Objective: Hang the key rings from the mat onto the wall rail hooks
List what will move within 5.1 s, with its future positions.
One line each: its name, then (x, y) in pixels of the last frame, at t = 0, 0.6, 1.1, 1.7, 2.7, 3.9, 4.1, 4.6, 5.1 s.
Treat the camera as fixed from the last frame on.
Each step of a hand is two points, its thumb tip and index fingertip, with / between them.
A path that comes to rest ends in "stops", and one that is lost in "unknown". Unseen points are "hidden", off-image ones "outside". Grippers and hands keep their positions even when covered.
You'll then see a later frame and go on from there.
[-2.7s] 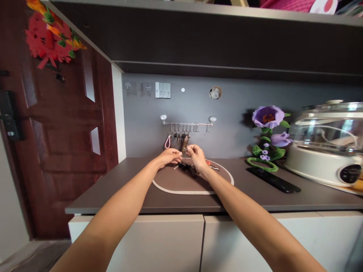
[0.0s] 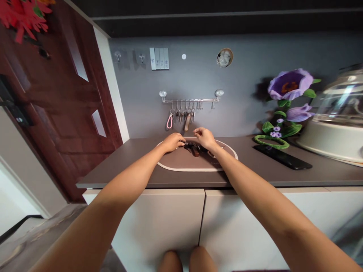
black key with small silver tag: (187, 144) (183, 144) (183, 135) (180, 129) (187, 129) (198, 125) (200, 120) (200, 113) (198, 116)
left hand: (185, 144)/(187, 143) (184, 138)/(184, 141) (180, 127)/(180, 130) (175, 120)/(175, 123) (179, 125)/(179, 128) (183, 137)/(185, 140) stops
right hand: (195, 134)/(193, 133) (196, 138)/(193, 137) (194, 138)/(191, 137) (186, 135)/(183, 134) (193, 125)/(193, 128) (201, 118)/(201, 121) (202, 112)/(202, 116) (202, 106)/(202, 108) (201, 108)/(200, 111)

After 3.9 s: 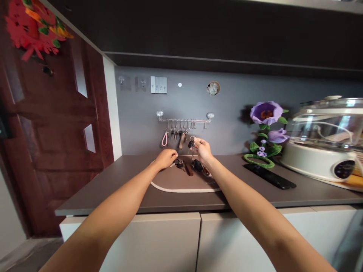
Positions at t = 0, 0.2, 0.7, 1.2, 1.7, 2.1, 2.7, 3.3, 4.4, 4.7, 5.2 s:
black key with small silver tag: (192, 144) (194, 140) (193, 133) (191, 135) stops
keys with dark brown leather fob: (186, 168) (186, 168) (186, 168) (186, 168) (186, 168) (186, 168) (186, 168) (186, 166) (184, 157) (183, 158) (186, 157)
left hand: (177, 155)/(179, 158) (178, 155)/(179, 158) (178, 155)/(178, 158) (177, 155)/(178, 158) (176, 156)/(177, 158) (177, 156)/(178, 156) (177, 161)/(178, 158) (177, 160)/(177, 159) (178, 147)/(176, 147) (178, 147)/(176, 148) (182, 150)/(180, 154)
right hand: (194, 137)/(194, 140) (195, 132)/(195, 135) (195, 126)/(195, 128) (193, 128)/(193, 130) (194, 134)/(194, 133) (195, 139)/(194, 136) (187, 155)/(183, 154) (186, 156)/(182, 155) (182, 153)/(181, 153) (183, 150)/(183, 151) (187, 145)/(186, 147)

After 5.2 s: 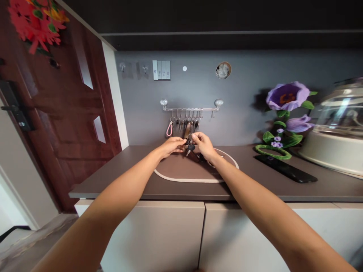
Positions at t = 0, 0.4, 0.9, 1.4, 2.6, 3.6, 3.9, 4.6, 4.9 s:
keys with dark brown leather fob: (191, 147) (193, 145) (196, 141) (202, 130) stops
left hand: (188, 140)/(185, 144) (190, 144)/(189, 145) (188, 144)/(188, 146) (187, 146)/(188, 148) (186, 147)/(188, 148) (188, 149)/(189, 145) (200, 148)/(199, 149) (205, 154)/(199, 158) (204, 154)/(198, 158)
right hand: (192, 135)/(191, 137) (196, 133)/(194, 136) (198, 129)/(197, 133) (205, 114)/(204, 121) (204, 116)/(203, 119) (207, 133)/(205, 133) (210, 144)/(208, 143) (210, 146)/(207, 144) (209, 147)/(206, 145)

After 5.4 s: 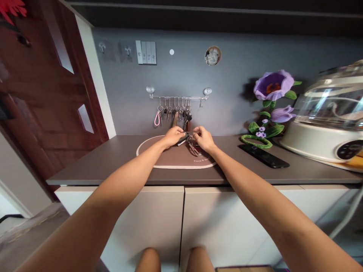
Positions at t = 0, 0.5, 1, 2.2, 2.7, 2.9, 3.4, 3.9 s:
large key bunch with black car fob: (189, 143) (188, 136) (187, 136) (191, 136) (192, 137) (195, 130) (200, 115) (196, 114)
left hand: (186, 135)/(185, 133) (184, 126)/(183, 125) (185, 124)/(184, 123) (188, 132)/(189, 134) (187, 131)/(188, 136) (185, 129)/(185, 135) stops
right hand: (195, 134)/(193, 131) (189, 134)/(189, 134) (187, 135)/(188, 136) (199, 125)/(198, 129) (198, 124)/(198, 128) unknown

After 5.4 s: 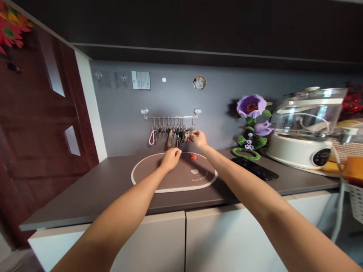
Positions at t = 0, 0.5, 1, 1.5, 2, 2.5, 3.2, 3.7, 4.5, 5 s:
key ring with red tag: (193, 157) (193, 157) (192, 157) (190, 159) (188, 151) (195, 143) (197, 129) (194, 131) stops
left hand: (180, 151)/(181, 155) (181, 156)/(183, 156) (182, 157)/(183, 156) (181, 156)/(182, 155) (181, 156)/(182, 153) (181, 154)/(181, 157) (182, 155)/(182, 158) (181, 156)/(182, 158) (174, 157)/(164, 138) (169, 177)/(156, 148)
right hand: (192, 134)/(191, 133) (195, 151)/(194, 151) (192, 154)/(191, 155) (188, 154)/(188, 156) (188, 146)/(189, 147) (195, 137)/(194, 141) (198, 124)/(197, 124) (195, 127)/(195, 128) (185, 151)/(189, 136) (184, 169)/(196, 144)

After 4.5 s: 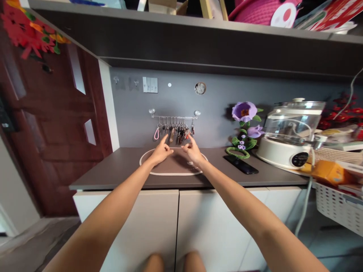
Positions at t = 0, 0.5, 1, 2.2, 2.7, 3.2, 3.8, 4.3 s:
large key bunch with black car fob: (184, 134) (184, 134) (184, 134) (183, 134) (182, 127) (182, 119) (185, 156) (187, 157)
key ring with red tag: (193, 130) (193, 130) (193, 130) (191, 128) hidden hidden (191, 155) (194, 158)
key ring with pink loop strap: (157, 134) (157, 134) (157, 134) (168, 131) (171, 125) (171, 117) (159, 151) (151, 155)
key ring with tan strap: (172, 135) (172, 135) (172, 135) (172, 135) (174, 132) (174, 124) (157, 160) (158, 159)
left hand: (174, 151)/(167, 135) (169, 165)/(160, 142) (165, 153)/(154, 139) (168, 124)/(172, 126) (168, 120)/(172, 121) (169, 114)/(172, 113) (162, 146)/(161, 146) (154, 152)/(155, 142)
right hand: (183, 146)/(188, 134) (181, 160)/(192, 141) (183, 152)/(187, 140) (189, 124)/(187, 126) unknown

